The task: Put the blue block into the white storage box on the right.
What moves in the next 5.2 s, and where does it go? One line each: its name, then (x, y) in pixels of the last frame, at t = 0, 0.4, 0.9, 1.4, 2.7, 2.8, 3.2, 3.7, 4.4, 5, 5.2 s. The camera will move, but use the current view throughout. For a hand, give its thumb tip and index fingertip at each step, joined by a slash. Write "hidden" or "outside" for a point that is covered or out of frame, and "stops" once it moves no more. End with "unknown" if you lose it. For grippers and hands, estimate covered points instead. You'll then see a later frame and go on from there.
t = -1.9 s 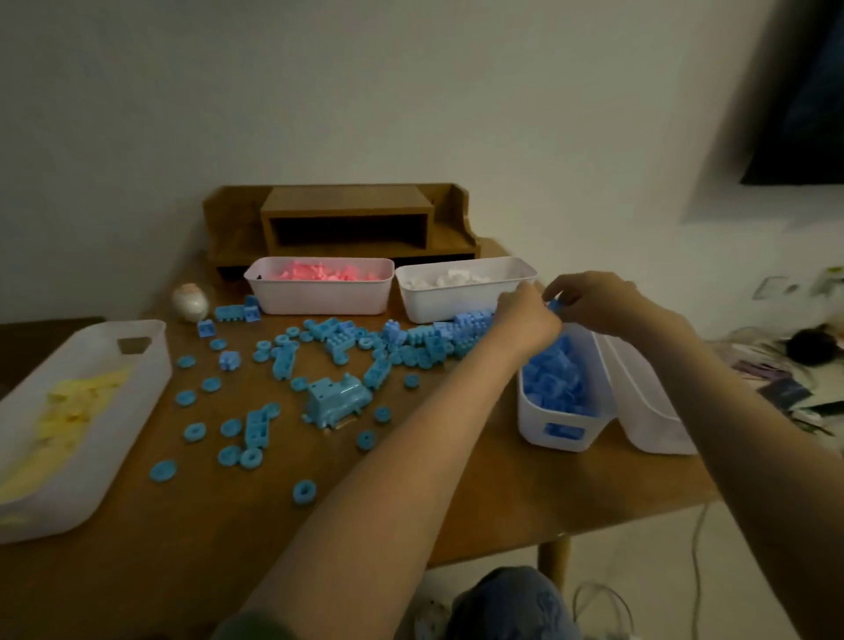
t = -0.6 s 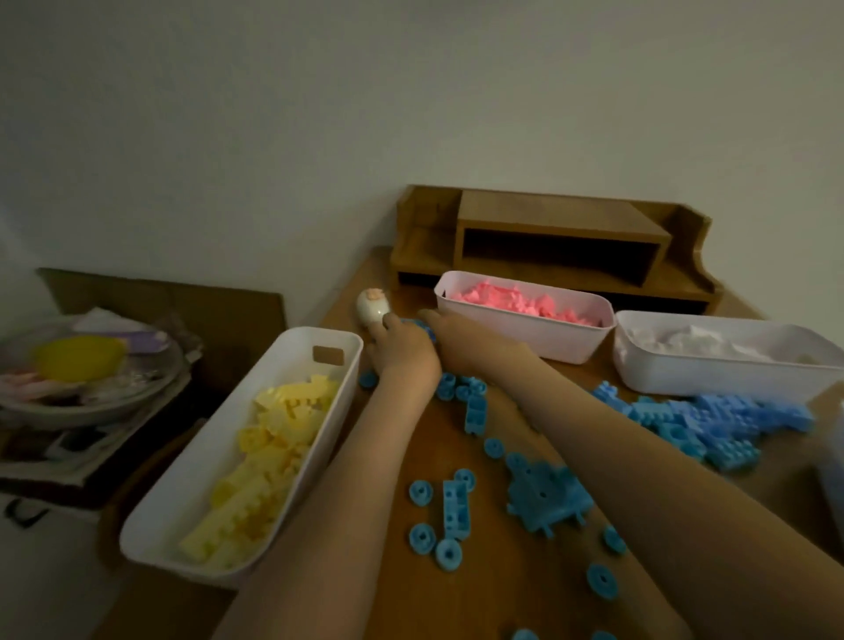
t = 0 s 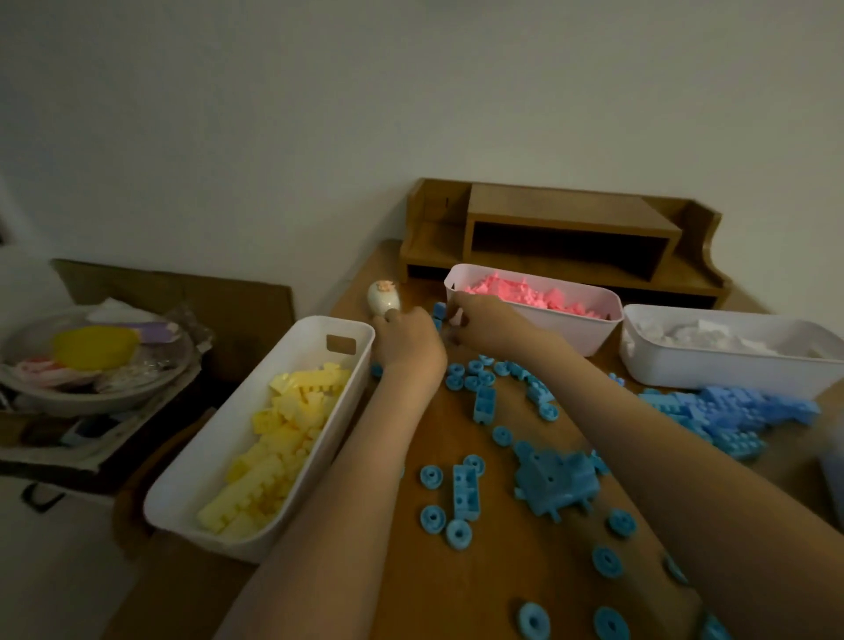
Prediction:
small blue block: (439, 310) (439, 310) (439, 310) (439, 310) hidden hidden (465, 290) (675, 374) outside hidden hidden
left hand: (418, 333)/(413, 319) (524, 348)/(514, 348) outside (671, 425)/(682, 391) (404, 278)/(397, 272) (406, 280)/(398, 275) (435, 311)/(424, 309) (641, 386)/(629, 374) outside (660, 389)/(674, 363) (697, 409)/(719, 390)
right hand: (450, 327)/(446, 308) (527, 337)/(524, 332) outside (739, 359)/(729, 345) (427, 313)/(423, 292) (420, 313)/(420, 294) (457, 286)/(448, 278) (666, 376)/(653, 357) outside (717, 387)/(765, 374) (745, 382)/(811, 381)

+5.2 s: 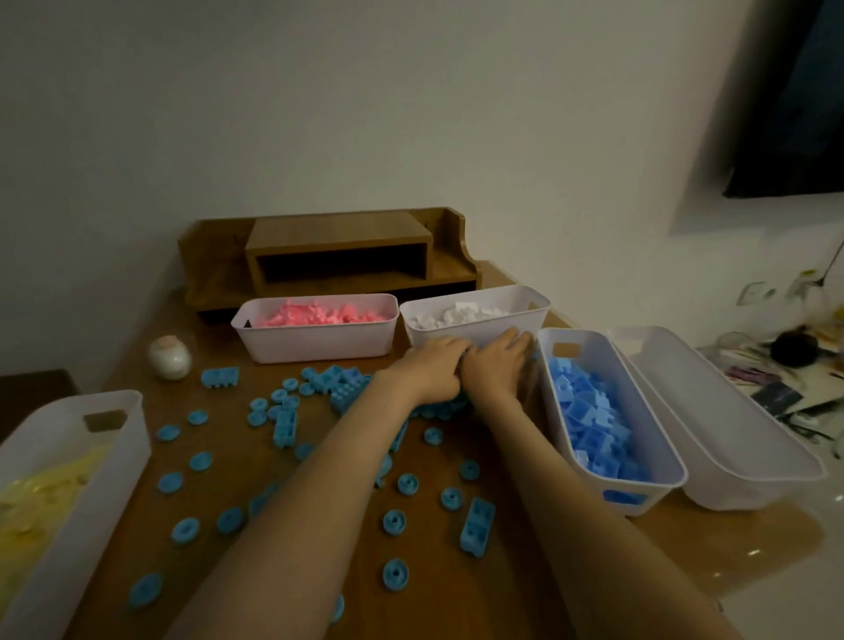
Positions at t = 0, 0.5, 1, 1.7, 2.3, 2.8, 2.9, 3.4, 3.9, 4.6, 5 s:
handful of small blue blocks: hidden hidden hidden hidden hidden hidden hidden (339, 419) (350, 390) (284, 407) (294, 412)
handful of blue blocks: hidden hidden hidden hidden hidden hidden hidden (398, 391) (385, 367) (390, 399) (397, 398)
left hand: (454, 373)/(469, 354) (457, 392)/(455, 359) (402, 400)/(415, 391) (311, 405)/(327, 382) (299, 408)/(309, 409) (320, 381)/(325, 389) (322, 386)/(330, 401) (342, 416)/(332, 411) (368, 382)/(360, 377) (308, 408)/(287, 415) (306, 419)/(294, 413)
right hand: (483, 343)/(521, 329) (479, 349)/(516, 339) (422, 374)/(418, 370) (415, 378)/(414, 377) (394, 395)/(392, 389) (386, 399)/(375, 384) (386, 402)/(375, 384) (395, 390)/(393, 374) (382, 377)/(373, 364) (391, 404)/(371, 385) (394, 400)/(385, 398)

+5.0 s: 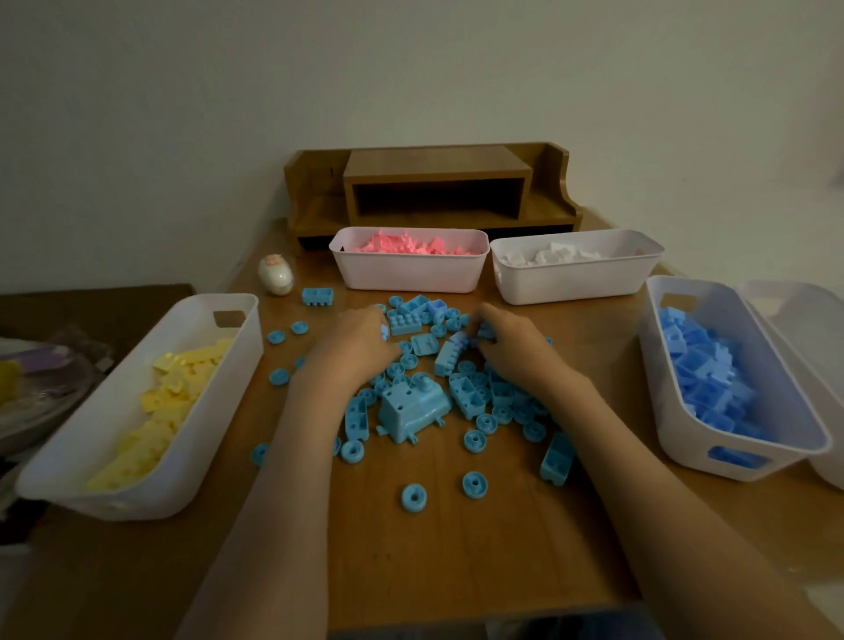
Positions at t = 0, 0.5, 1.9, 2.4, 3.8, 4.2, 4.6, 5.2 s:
handful of small blue blocks: (384, 331) (452, 276) hidden hidden hidden hidden hidden hidden
handful of blue blocks: (483, 331) (516, 274) (706, 315) hidden hidden hidden hidden hidden
handful of light blue blocks: hidden hidden hidden hidden (482, 338) (457, 342) (451, 350) (444, 359)
handful of blue blocks: hidden hidden hidden hidden (570, 328) (567, 328) (522, 348) (557, 324)
left hand: (395, 339)/(384, 332) (451, 266)/(454, 267) (746, 364)/(721, 297) (509, 348)/(546, 332) (477, 326)/(496, 325) (463, 320)/(483, 328) (472, 319)/(484, 323) (458, 315)/(482, 321)
right hand: (479, 333)/(470, 330) (515, 260)/(501, 250) (723, 317)/(686, 282) (623, 314)/(578, 281) (597, 285)/(551, 324) (567, 295)/(544, 315) (504, 347)/(491, 323) (561, 291)/(533, 306)

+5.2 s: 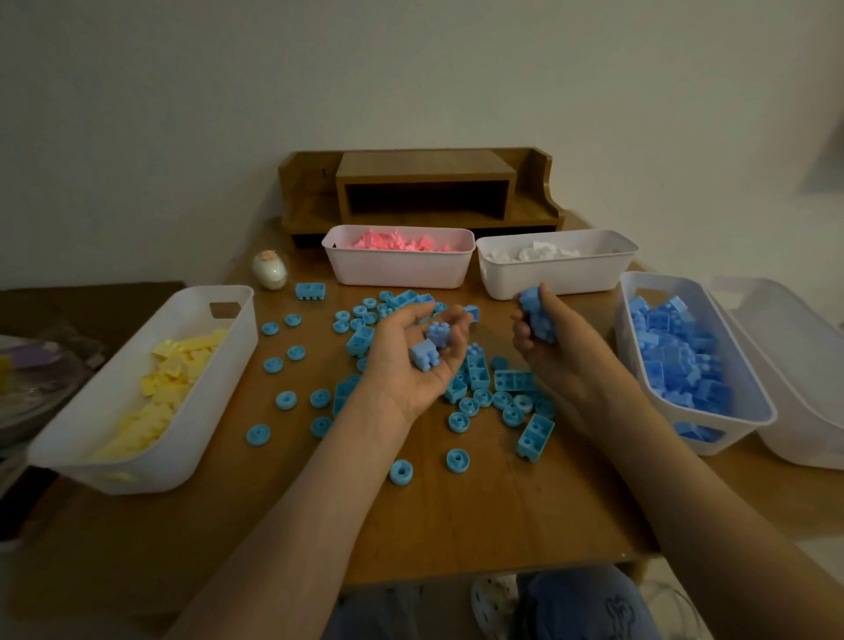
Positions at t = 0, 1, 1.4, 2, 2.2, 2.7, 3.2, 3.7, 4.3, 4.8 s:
handful of blue blocks: (535, 314) (664, 261) (678, 304) hidden hidden hidden hidden hidden hidden hidden
small bunch of blue blocks: (471, 314) (471, 314) (471, 314) (468, 315) (467, 315) (472, 327) (477, 339) (488, 318) (457, 287) (424, 294)
left hand: (443, 304)/(466, 310) (584, 293)/(589, 296) (727, 373)/(719, 301) (497, 332)/(519, 292) (434, 331)/(458, 316) (450, 315)/(449, 314) (448, 305)/(447, 292) (454, 296)/(450, 284) (404, 278)/(401, 263) (355, 332)/(382, 298)
right hand: (539, 283)/(513, 298) (645, 257)/(645, 252) (705, 313)/(679, 286) (537, 280)/(509, 256) (455, 329)/(455, 284) (473, 314)/(471, 323) (462, 306)/(459, 318) (477, 285)/(447, 298) (440, 262)/(441, 280) (415, 303)/(421, 304)

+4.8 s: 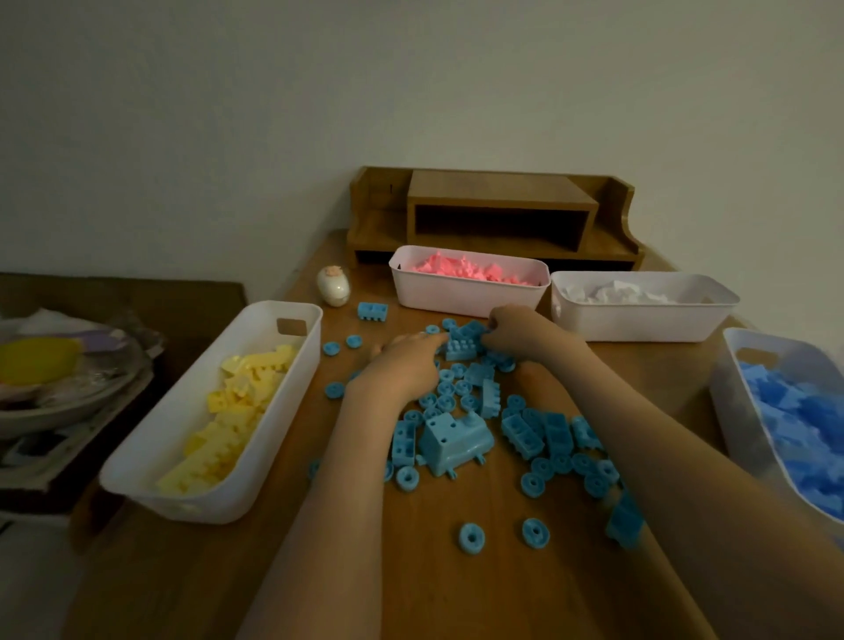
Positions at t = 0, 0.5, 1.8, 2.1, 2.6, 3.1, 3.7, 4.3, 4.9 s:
white storage box of blue blocks: (789, 422) (789, 422) (801, 447) (705, 394) (664, 395) (659, 389) (631, 346) (690, 358) (720, 363)
small bunch of blue blocks: (491, 326) (568, 351) hidden hidden hidden hidden hidden hidden hidden
left hand: (419, 363)/(448, 328) (476, 344)/(492, 324) (727, 402)/(732, 426) (655, 369)/(662, 381) (634, 385)/(624, 368) (600, 366)/(614, 340) (624, 348)/(605, 340) (681, 354)/(672, 329) (703, 359)/(704, 331)
right hand: (482, 337)/(488, 338) (548, 318)/(556, 323) (771, 366)/(743, 351) (691, 347)/(656, 334) (657, 423)/(658, 377) (681, 424)/(697, 391) (667, 384)/(675, 322) (688, 388)/(698, 325) (709, 386)/(724, 329)

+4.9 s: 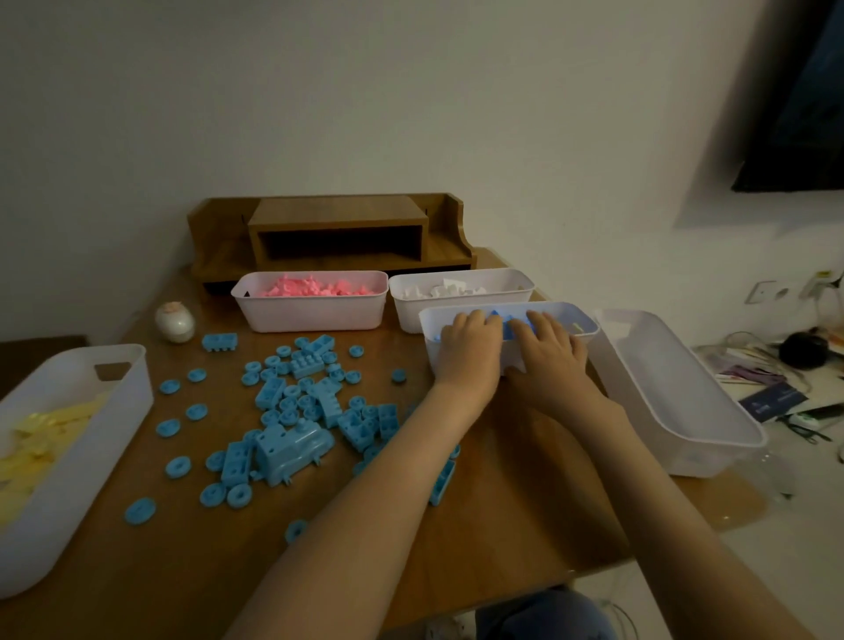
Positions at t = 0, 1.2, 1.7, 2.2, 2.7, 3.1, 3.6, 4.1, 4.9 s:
white storage box of blue blocks: (509, 338) (483, 322) stops
spare white storage box: (669, 389) (649, 385) (608, 406) (521, 369) stops
large teal toy car body: (293, 450) (293, 450) (293, 450) (295, 446) (298, 443) (277, 414) (275, 393) (278, 357) (460, 372)
handful of teal blocks: hidden hidden hidden hidden (354, 428) (339, 406) (339, 425) (413, 323) hidden
left hand: (495, 337)/(495, 314) (477, 367)/(484, 346) (509, 390)/(529, 349) (393, 416)/(403, 367) (324, 447)/(293, 382) (303, 408)/(279, 385) (293, 408)/(271, 348) (306, 355)/(272, 330) (417, 363)/(418, 331)
right hand: (507, 358)/(512, 310) (583, 370)/(585, 354) (521, 388)/(523, 362) (476, 402)/(452, 353) (362, 448)/(348, 399) (339, 382)/(331, 348) (340, 414)/(328, 401) (429, 308)/(407, 299) (454, 318)/(452, 298)

